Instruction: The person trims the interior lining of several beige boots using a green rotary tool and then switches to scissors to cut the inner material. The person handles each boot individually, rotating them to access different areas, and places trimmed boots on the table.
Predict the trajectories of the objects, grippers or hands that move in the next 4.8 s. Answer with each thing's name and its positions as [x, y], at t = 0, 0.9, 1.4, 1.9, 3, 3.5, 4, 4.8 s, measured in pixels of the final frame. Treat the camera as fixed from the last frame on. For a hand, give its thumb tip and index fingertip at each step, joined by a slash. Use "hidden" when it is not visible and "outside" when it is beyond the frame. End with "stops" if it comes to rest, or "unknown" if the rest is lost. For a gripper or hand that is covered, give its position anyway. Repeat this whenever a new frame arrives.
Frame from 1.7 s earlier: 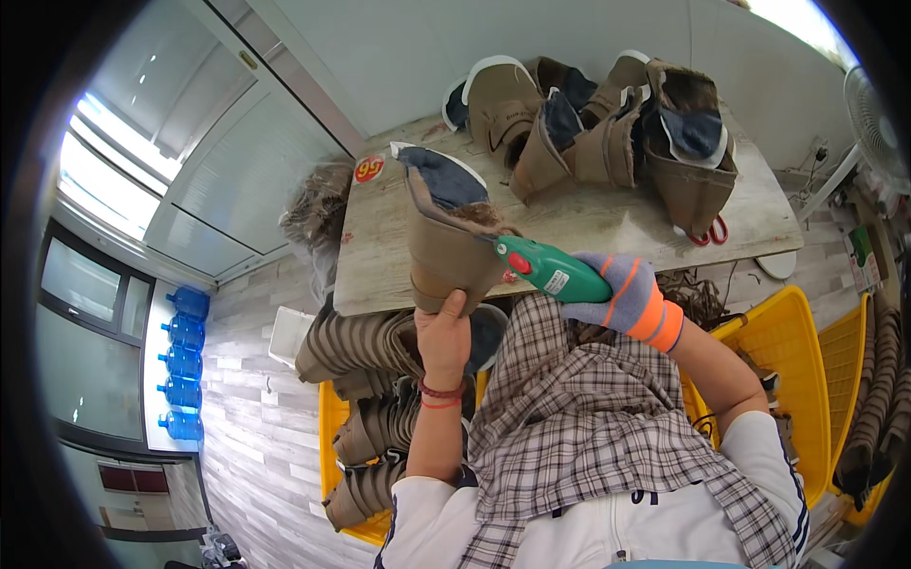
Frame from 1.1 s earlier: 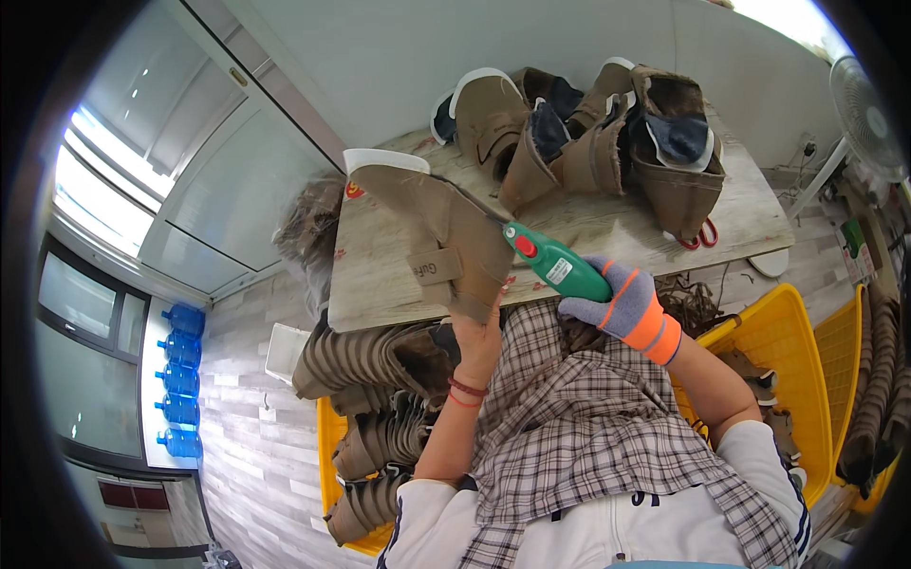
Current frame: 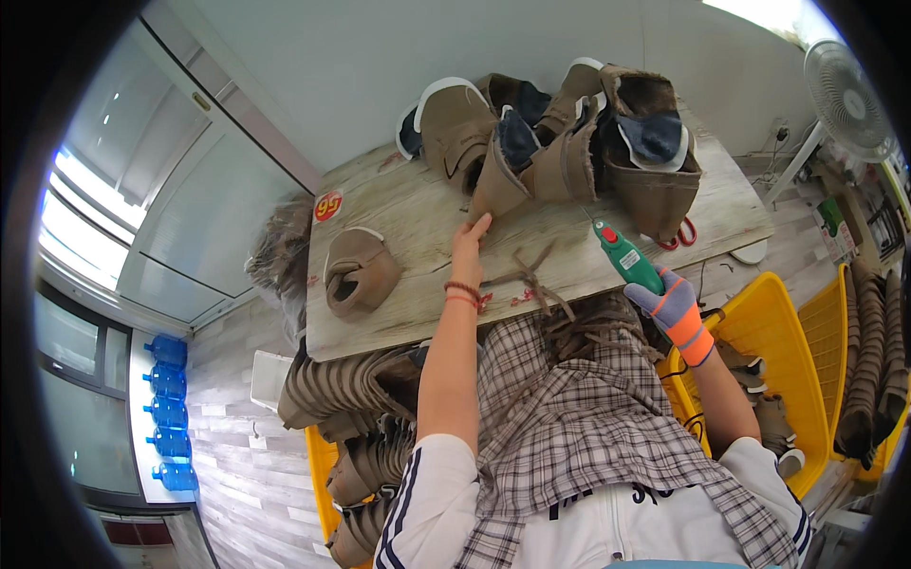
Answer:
green electric cutter: [629, 260] [586, 290] [582, 302] [562, 302] [586, 253] [635, 230] [605, 315] [583, 320]
beige boot upper: [503, 168] [438, 272] [462, 272] [456, 259] [493, 231] [534, 276] [460, 297] [477, 296]
left hand: [488, 216]/[480, 217] [357, 274]/[376, 259] [384, 269]/[405, 255] [375, 281]/[390, 253] [513, 314]/[510, 301] [497, 336]/[488, 305] [371, 279]/[392, 263] [384, 282]/[406, 266]
right hand: [627, 291]/[638, 275] [599, 319]/[613, 265] [596, 333]/[609, 277] [574, 341]/[579, 291] [595, 291]/[594, 279] [636, 263]/[637, 254] [618, 344]/[630, 293] [596, 355]/[605, 299]

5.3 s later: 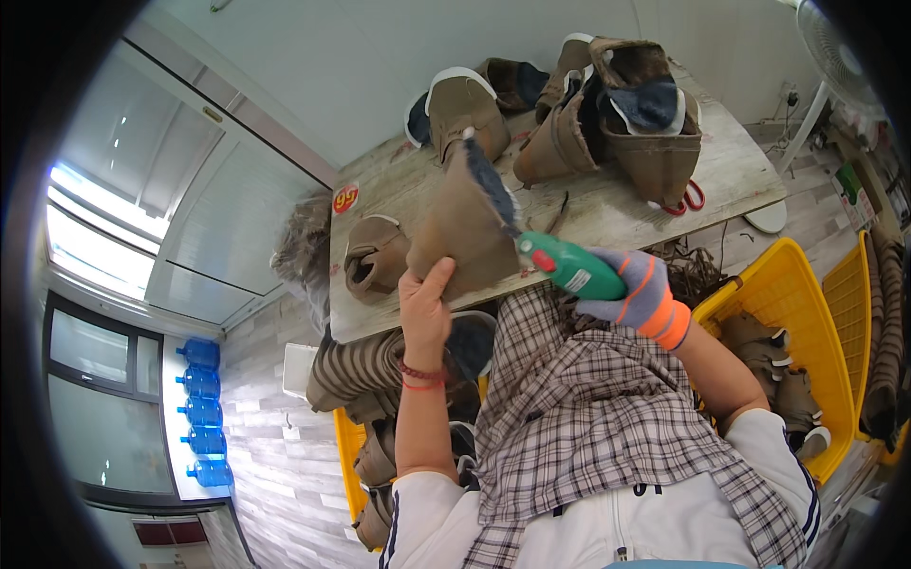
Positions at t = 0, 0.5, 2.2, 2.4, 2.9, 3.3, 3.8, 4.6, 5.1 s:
green electric cutter: [572, 267] [661, 242] [595, 265] [594, 268] [573, 272] [562, 254] [565, 228] [608, 187] [657, 222]
beige boot upper: [464, 228] [393, 215] [387, 205] stops
beige boot upper: [554, 147] [554, 147] [446, 230] [450, 231] [454, 229] [442, 219] [465, 194] [510, 184] [390, 186]
left hand: [444, 261]/[443, 235] [395, 208]/[378, 195] [365, 240]/[386, 223] [370, 241]/[391, 223] [376, 254]/[391, 232] [393, 271]/[391, 237] [465, 272]/[455, 239] [521, 290]/[531, 274] [346, 262]/[346, 231]
right hand: [579, 308]/[581, 255] [655, 273]/[670, 243] [608, 295]/[618, 241] [604, 300]/[615, 246] [585, 305]/[595, 249] [574, 299]/[574, 242] [573, 276]/[581, 223] [616, 224]/[616, 217] [657, 255]/[663, 239]

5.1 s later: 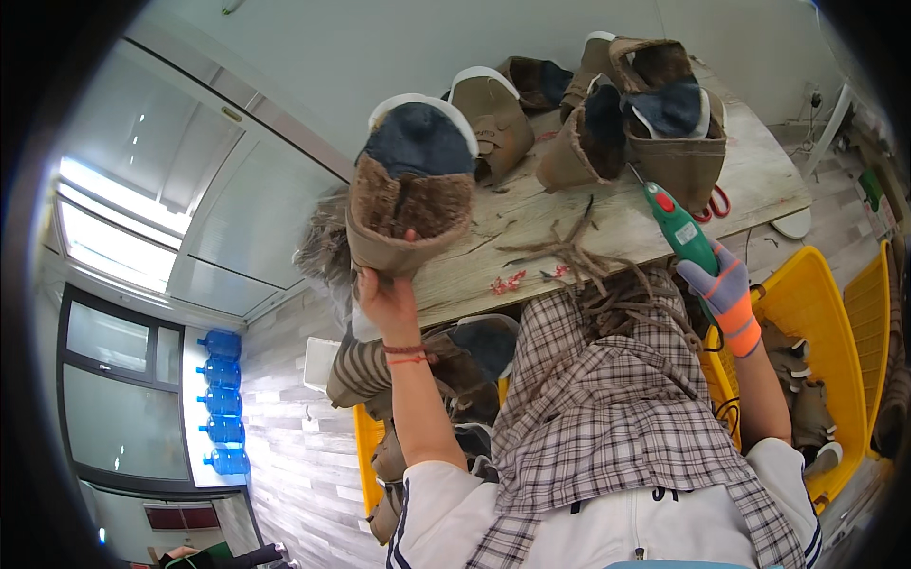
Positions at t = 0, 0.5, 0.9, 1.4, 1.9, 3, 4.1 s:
green electric cutter: [680, 230] [693, 244] [696, 239] [672, 230] [641, 251] [635, 245] [619, 207]
beige boot upper: [410, 192] [444, 157] stops
beige boot upper: [582, 142] [582, 142] [583, 133] [514, 165] [501, 203] [523, 200] [512, 157]
left hand: [366, 267]/[366, 235] [469, 169]/[450, 157] [549, 168]/[528, 174] [444, 173]/[461, 163] [430, 207]/[448, 196] [449, 214]/[465, 192] [528, 240]/[529, 228]
right hand: [680, 265]/[687, 247] [689, 278]/[699, 259] [692, 272]/[702, 256] [669, 265]/[691, 224] [650, 285]/[669, 233] [640, 280]/[660, 227] [623, 249]/[635, 208]

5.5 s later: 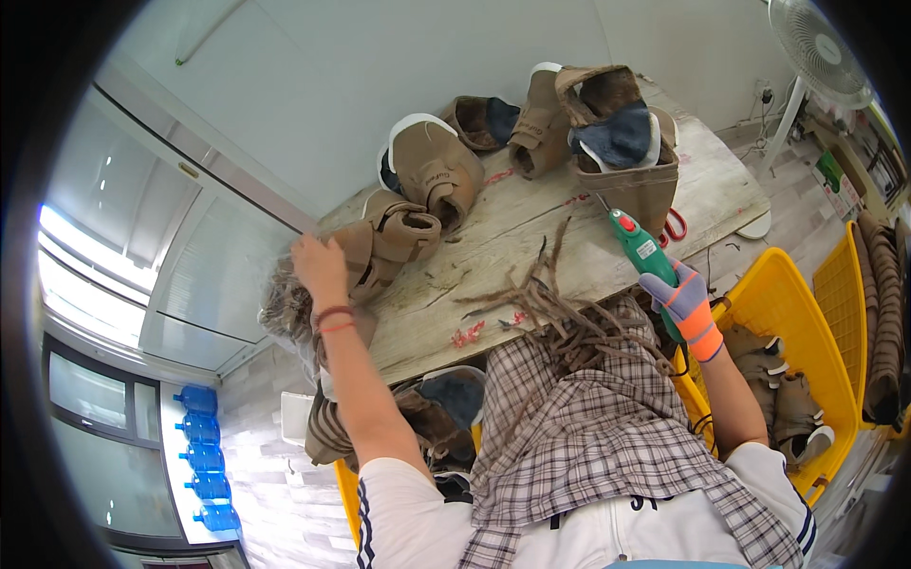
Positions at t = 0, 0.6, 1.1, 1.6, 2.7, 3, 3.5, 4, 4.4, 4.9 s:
green electric cutter: [643, 252] [639, 267] [646, 283] [637, 267] [613, 297] [613, 288] [607, 278] [603, 267] [602, 258] [612, 240]
beige boot upper: [437, 171] [436, 164] [502, 230] [463, 224] [489, 257] [497, 257] [501, 236] [507, 222] [505, 210] [507, 203]
left hand: [332, 239]/[320, 236] [474, 203]/[462, 209] [494, 261]/[490, 256] [422, 238]/[431, 216] [426, 256]/[442, 243] [432, 256]/[449, 241] [459, 267]/[460, 233] [498, 278]/[495, 246] [523, 282]/[522, 267] [523, 299]/[534, 277]
right hand: [642, 279]/[646, 266] [639, 295]/[646, 283] [643, 309]/[650, 295] [634, 304]/[647, 269] [618, 331]/[639, 280] [617, 322]/[638, 271] [610, 318]/[626, 265] [606, 310]/[617, 258] [605, 301]/[618, 255] [615, 277]/[615, 258]

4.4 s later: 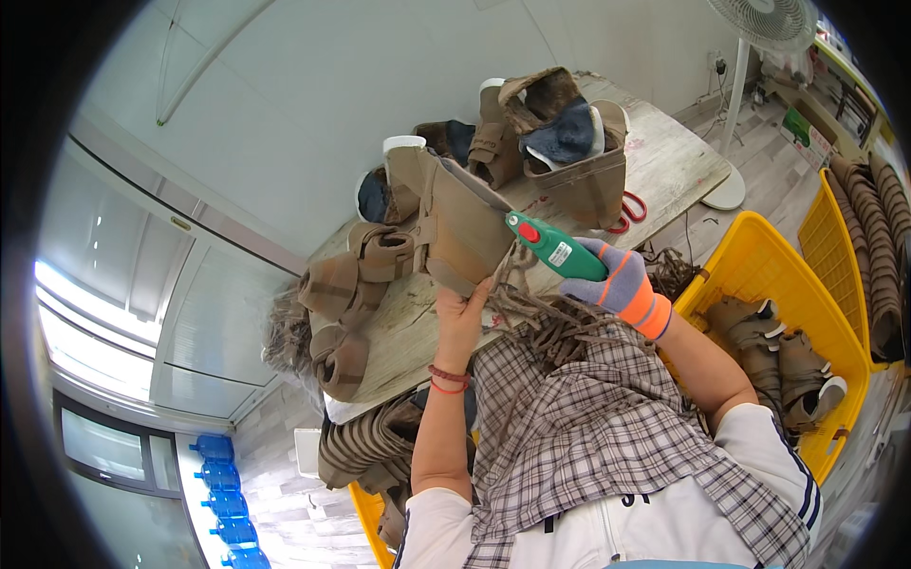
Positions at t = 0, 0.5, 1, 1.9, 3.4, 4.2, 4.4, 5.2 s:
green electric cutter: [555, 249] [559, 230] [551, 218] [601, 252] [596, 272] [572, 304] [573, 303] [563, 263]
beige boot upper: [458, 220] [463, 215] [465, 235] [354, 222] stops
beige boot upper: [379, 196] [379, 196] [379, 196] [389, 185] [490, 279] [465, 261] [474, 261] [472, 238]
left hand: [487, 283]/[485, 270] [493, 301]/[499, 279] [480, 317]/[482, 294] [411, 183]/[402, 192] [439, 297]/[447, 286] [439, 305]/[437, 280] [450, 301]/[445, 276] [505, 309]/[498, 296]
right hand: [563, 287]/[571, 244] [566, 263]/[568, 247] [559, 249]/[560, 241] [607, 277]/[614, 261] [601, 305]/[609, 270] [581, 336]/[583, 287] [584, 336]/[585, 287] [570, 300]/[577, 268]

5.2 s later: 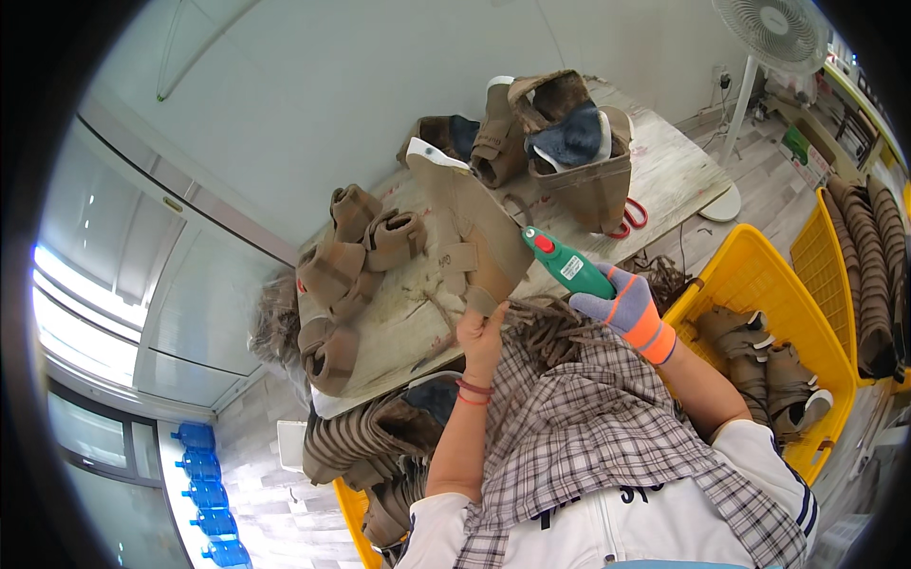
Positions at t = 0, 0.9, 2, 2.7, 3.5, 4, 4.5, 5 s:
green electric cutter: [568, 265] [673, 240] [672, 246] [654, 266] [572, 274] [575, 282] [579, 273] [574, 260]
beige boot upper: [477, 235] [420, 174] stops
beige boot upper: [552, 105] [552, 105] [468, 105] [509, 273] [424, 251] [447, 252] [478, 243] [482, 216]
left hand: [504, 308]/[499, 295] [481, 142]/[481, 141] [430, 139]/[420, 121] [516, 308]/[510, 310] [354, 258]/[369, 244] [385, 255]/[400, 242] [418, 249]/[435, 229] [458, 260]/[456, 228]
right hand: [573, 302]/[581, 270] [666, 264]/[671, 256] [668, 275]/[672, 264] [651, 302]/[658, 284] [581, 306]/[594, 257] [586, 312]/[598, 262] [590, 305]/[601, 252] [582, 295]/[593, 243]

